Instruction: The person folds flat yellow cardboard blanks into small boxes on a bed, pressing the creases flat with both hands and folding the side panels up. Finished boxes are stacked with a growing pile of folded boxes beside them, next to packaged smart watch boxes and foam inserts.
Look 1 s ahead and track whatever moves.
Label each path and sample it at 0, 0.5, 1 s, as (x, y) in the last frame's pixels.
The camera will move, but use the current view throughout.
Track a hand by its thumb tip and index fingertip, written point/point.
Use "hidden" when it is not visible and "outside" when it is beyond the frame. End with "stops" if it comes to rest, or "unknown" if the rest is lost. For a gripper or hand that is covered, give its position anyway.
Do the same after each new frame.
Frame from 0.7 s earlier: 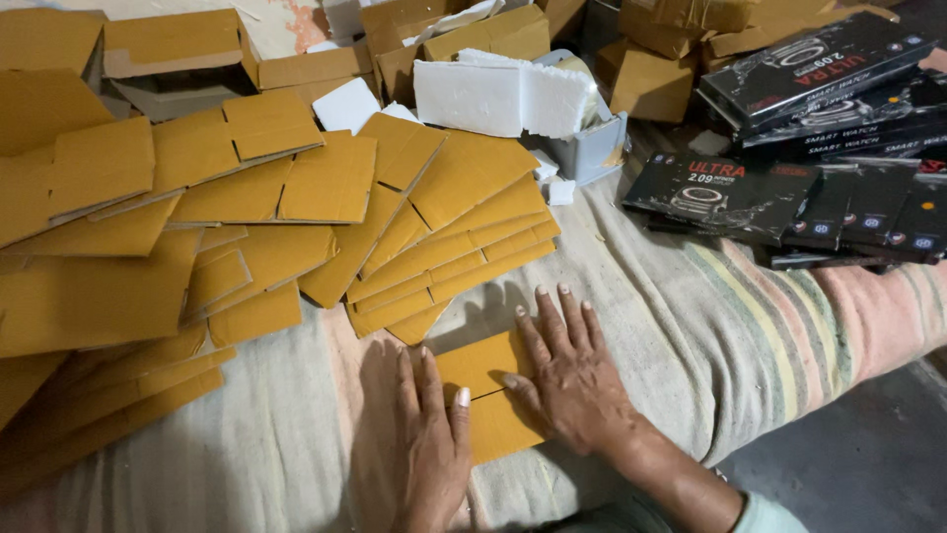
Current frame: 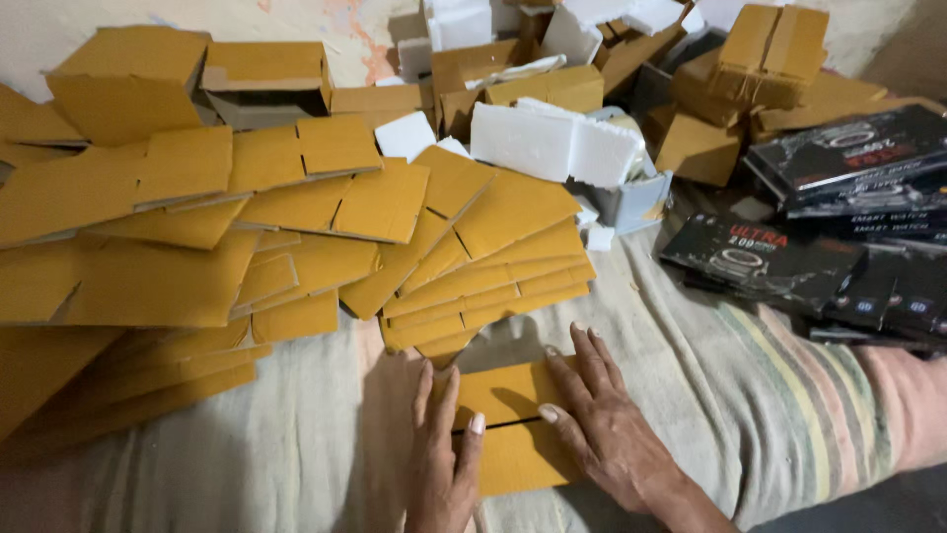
left hand: (475, 421)/(452, 374) (499, 391)/(486, 358) (508, 372)/(502, 378)
right hand: (548, 410)/(557, 354) (508, 406)/(517, 361) (519, 397)/(529, 380)

